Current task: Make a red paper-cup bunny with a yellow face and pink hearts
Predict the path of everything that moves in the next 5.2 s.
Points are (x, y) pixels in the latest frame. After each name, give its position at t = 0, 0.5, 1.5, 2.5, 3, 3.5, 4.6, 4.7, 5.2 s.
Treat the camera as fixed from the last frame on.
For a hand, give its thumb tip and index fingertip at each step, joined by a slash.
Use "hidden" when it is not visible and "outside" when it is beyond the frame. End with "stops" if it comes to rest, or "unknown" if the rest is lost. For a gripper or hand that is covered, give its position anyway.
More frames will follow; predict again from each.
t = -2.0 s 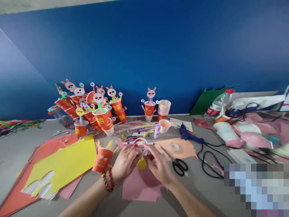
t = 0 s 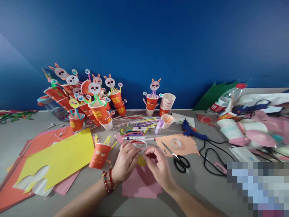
white double-sided tape roll: (139, 147) (140, 148) (116, 153) (114, 150) stops
yellow paper bunny face: (141, 160) (141, 160) (141, 160) (143, 161) (142, 159) (143, 159) (140, 152) stops
red paper cup with yellow straws: (100, 156) (100, 156) (99, 150) (96, 146) stops
left hand: (138, 154)/(143, 153) (138, 153)/(142, 156) (118, 164)/(122, 161) (145, 166)/(141, 155) (143, 163)/(141, 154) (143, 163)/(143, 154) (140, 152)/(142, 155) stops
right hand: (145, 155)/(145, 157) (146, 157)/(144, 160) (155, 148)/(154, 149) (149, 154)/(145, 140) (152, 156)/(145, 140) (151, 157)/(145, 139) (146, 152)/(145, 154) stops

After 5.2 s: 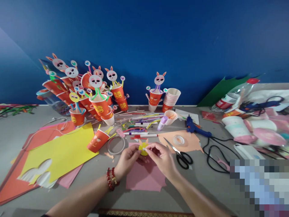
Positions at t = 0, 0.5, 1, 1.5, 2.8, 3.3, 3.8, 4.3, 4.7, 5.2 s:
yellow paper bunny face: (144, 149) (143, 150) (142, 151) (141, 150) (145, 151) (145, 150) (146, 151) (145, 150) (144, 153) (143, 156)
left hand: (143, 149)/(145, 152) (143, 151)/(145, 152) (143, 151)/(142, 154) (141, 149)/(139, 154) (140, 149)/(139, 153) (138, 148)/(138, 151) (140, 149)/(139, 153) stops
right hand: (148, 149)/(147, 151) (148, 149)/(147, 151) (149, 152)/(145, 152) (150, 152)/(146, 141) (148, 149)/(150, 154) (148, 149)/(150, 154) (153, 146)/(151, 154) (152, 146)/(149, 152) (146, 153)/(151, 159) (145, 155)/(149, 160)

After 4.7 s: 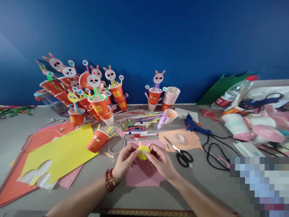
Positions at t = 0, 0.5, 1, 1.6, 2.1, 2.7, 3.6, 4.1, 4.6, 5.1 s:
yellow paper bunny face: (144, 153) (143, 155) (143, 155) (145, 153) (138, 160) (143, 151) (143, 149) (143, 150) (143, 148) (143, 147)
left hand: (138, 149)/(138, 152) (139, 150)/(138, 154) (139, 150)/(137, 153) (140, 150)/(139, 153) (143, 159)/(145, 166) (137, 149)/(136, 152) (137, 150)/(136, 153) (137, 150)/(136, 154) (138, 149)/(137, 154) (139, 148)/(138, 154)
right hand: (146, 152)/(151, 158) (145, 154)/(149, 159) (144, 154)/(148, 159) (149, 150)/(149, 156) (145, 155)/(146, 160) (150, 148)/(152, 154) (149, 149)/(151, 155) (149, 149)/(151, 154) (149, 147)/(150, 152) (148, 146)/(150, 152)

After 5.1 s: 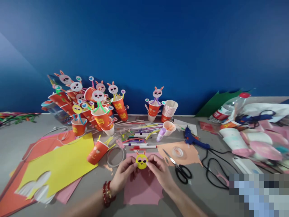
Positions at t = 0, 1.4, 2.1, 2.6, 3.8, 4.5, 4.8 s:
yellow paper bunny face: (142, 162) (144, 158) (143, 157) (144, 163) (144, 157) stops
left hand: (138, 163)/(136, 169) (138, 158)/(136, 159) (140, 160)/(141, 154) (141, 165)/(141, 154) (142, 157)/(141, 158) (143, 160)/(143, 162) (142, 162)/(143, 164)
right hand: (147, 161)/(149, 167) (149, 158)/(151, 164) (146, 166)/(146, 168) (149, 159)/(147, 156) (149, 155)/(150, 157) (148, 160)/(144, 160) (147, 160)/(144, 161)

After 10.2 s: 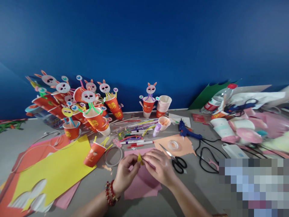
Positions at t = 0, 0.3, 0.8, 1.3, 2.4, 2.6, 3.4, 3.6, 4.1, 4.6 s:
yellow paper bunny face: (140, 159) (140, 159) (141, 158) (142, 158) (137, 166) (140, 161) (139, 156) (140, 156) (140, 155) (140, 153)
left hand: (139, 161)/(141, 165) (139, 162)/(140, 165) (138, 161)/(139, 165) (139, 162)/(140, 165) (139, 164)/(141, 170) (136, 156)/(142, 163) (134, 153)/(136, 157) (135, 152)/(136, 156) stops
right hand: (146, 159)/(142, 160) (147, 159)/(142, 160) (147, 160)/(144, 161) (148, 160)/(146, 163) (143, 159)/(144, 163) (146, 156)/(148, 162) (145, 158)/(145, 161) (144, 158)/(145, 161) (144, 157)/(146, 161) (145, 155)/(146, 159)

